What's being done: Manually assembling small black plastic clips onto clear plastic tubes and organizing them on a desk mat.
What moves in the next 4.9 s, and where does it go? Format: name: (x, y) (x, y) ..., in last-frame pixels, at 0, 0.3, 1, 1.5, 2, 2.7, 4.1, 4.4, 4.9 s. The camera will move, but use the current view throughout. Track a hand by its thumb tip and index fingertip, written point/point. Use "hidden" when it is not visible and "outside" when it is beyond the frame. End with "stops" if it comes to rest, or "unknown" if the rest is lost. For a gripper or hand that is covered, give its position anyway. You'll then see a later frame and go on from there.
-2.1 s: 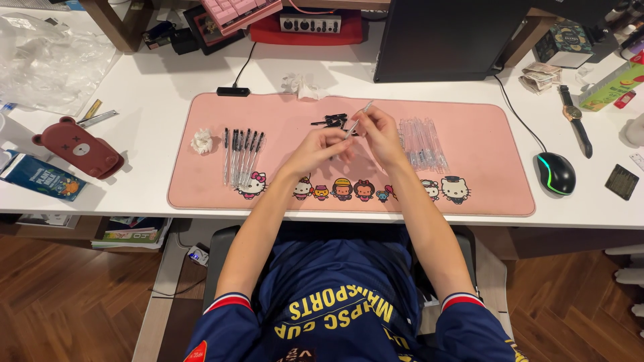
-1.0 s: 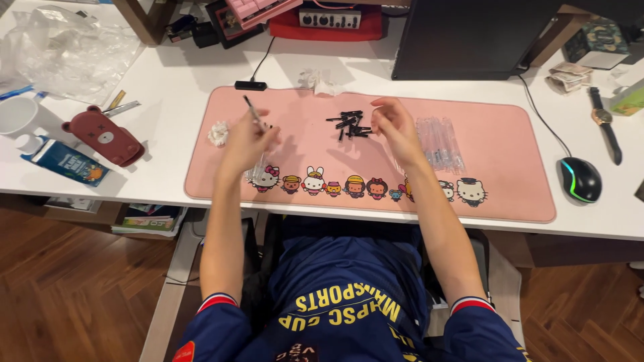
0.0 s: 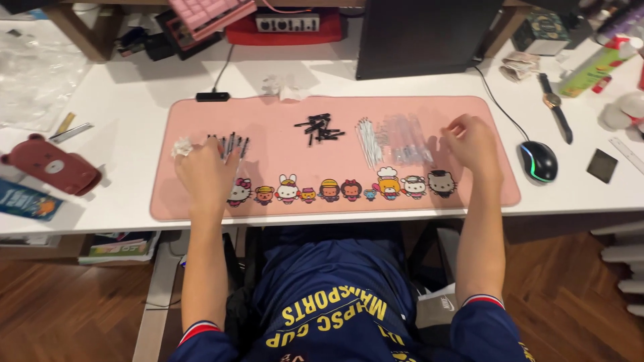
clear plastic tube: hidden hidden (428, 109) (323, 104) (275, 86) (311, 97) (328, 108) stops
crumpled white tissue: (283, 87) (283, 87) (283, 87) (283, 87) (273, 86) (317, 98) (327, 111) (329, 110) (334, 108)
left hand: (236, 151)/(219, 156) (287, 150)/(274, 157) (302, 146)/(296, 154) (327, 120)/(328, 110) (277, 100)/(283, 95) (304, 109)/(306, 102) (317, 126)/(316, 123) (316, 124)/(319, 121) (317, 122)/(322, 123)
right hand: (443, 134)/(450, 130) (422, 140)/(432, 141) (429, 121)/(435, 122) (320, 109)/(326, 108) (280, 89)/(279, 70) (334, 95)/(327, 91) (328, 107)/(323, 102) (332, 106)/(327, 104) (339, 100)/(334, 96)

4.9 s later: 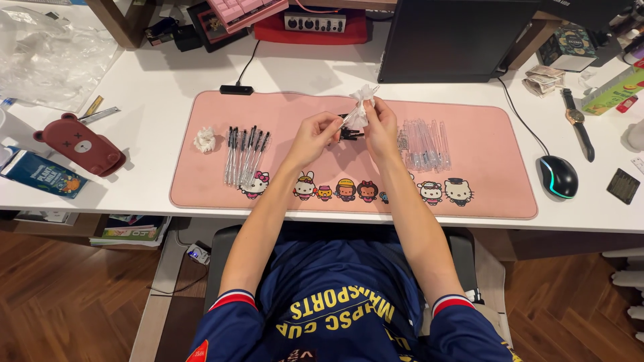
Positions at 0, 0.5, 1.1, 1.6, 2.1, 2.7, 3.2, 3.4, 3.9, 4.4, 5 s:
clear plastic tube: (352, 112) (354, 108) (353, 113) (353, 113) (336, 115) (346, 114) (330, 130) (329, 126) (333, 127) (327, 123) (350, 107)
crumpled white tissue: (359, 108) (353, 111) (361, 108) (362, 107) (386, 102) (347, 126) (337, 150) (337, 153) (345, 150) (350, 151) (354, 110)
left hand: (342, 121)/(347, 122) (335, 118)/(339, 125) (337, 122)/(340, 139) (343, 125)/(343, 128) (332, 118)/(336, 122) (332, 117)/(335, 130) (323, 107)/(334, 112) (323, 107)/(334, 111) (321, 105)/(331, 109) (315, 103)/(322, 103) (339, 116)/(337, 109)
right hand: (365, 101)/(360, 97) (359, 105)/(355, 102) (368, 102)/(363, 97) (366, 101)/(362, 97) (394, 95)/(391, 93) (350, 117)/(344, 115) (337, 140)/(326, 138) (336, 142)/(324, 140) (343, 139)/(334, 142) (346, 140)/(335, 142) (364, 109)/(356, 105)

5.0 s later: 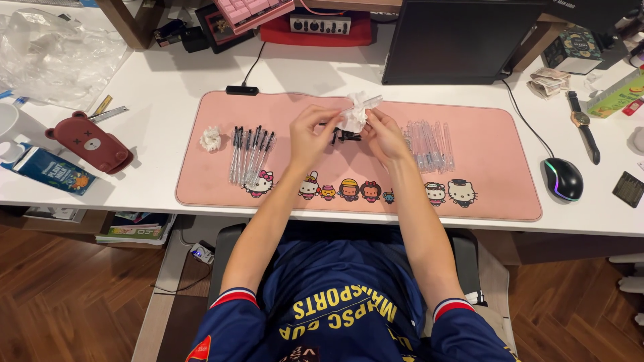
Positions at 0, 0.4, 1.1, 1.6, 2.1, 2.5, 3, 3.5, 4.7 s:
clear plastic tube: (353, 109) (346, 110) (353, 119) (355, 117) (355, 119) (348, 109) (310, 86) (334, 104) (333, 119)
crumpled white tissue: (357, 112) (359, 110) (364, 114) (360, 118) (366, 114) (354, 121) (366, 90) (348, 86) (359, 91)
left hand: (342, 118)/(341, 110) (338, 119)/(342, 116) (348, 129)/(348, 125) (347, 128)/(351, 124) (346, 130)/(353, 127) (341, 120)/(343, 116) (311, 102)/(313, 98) (333, 115)/(335, 109) (332, 115)/(336, 114)
right hand: (367, 110)/(359, 107) (371, 106)/(363, 104) (372, 105)/(368, 101) (363, 111)/(360, 107) (372, 106)/(368, 100) (356, 115)/(353, 114) (366, 84)/(372, 78) (355, 79)/(351, 72) (421, 116)/(420, 117)

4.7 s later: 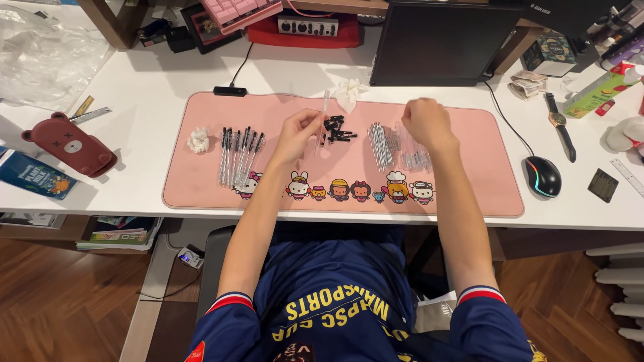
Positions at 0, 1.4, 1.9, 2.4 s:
clear plastic tube: (323, 121) (322, 121) (330, 129) (335, 133)
small pen tip piece: hidden hidden (366, 92) (356, 102)
left hand: (322, 116)/(326, 115) (323, 117)/(326, 116) (334, 129)/(338, 128) (337, 133)/(342, 133)
right hand: (408, 117)/(408, 118) (400, 110)/(404, 110) (368, 95)/(368, 88) (359, 103)/(358, 100)

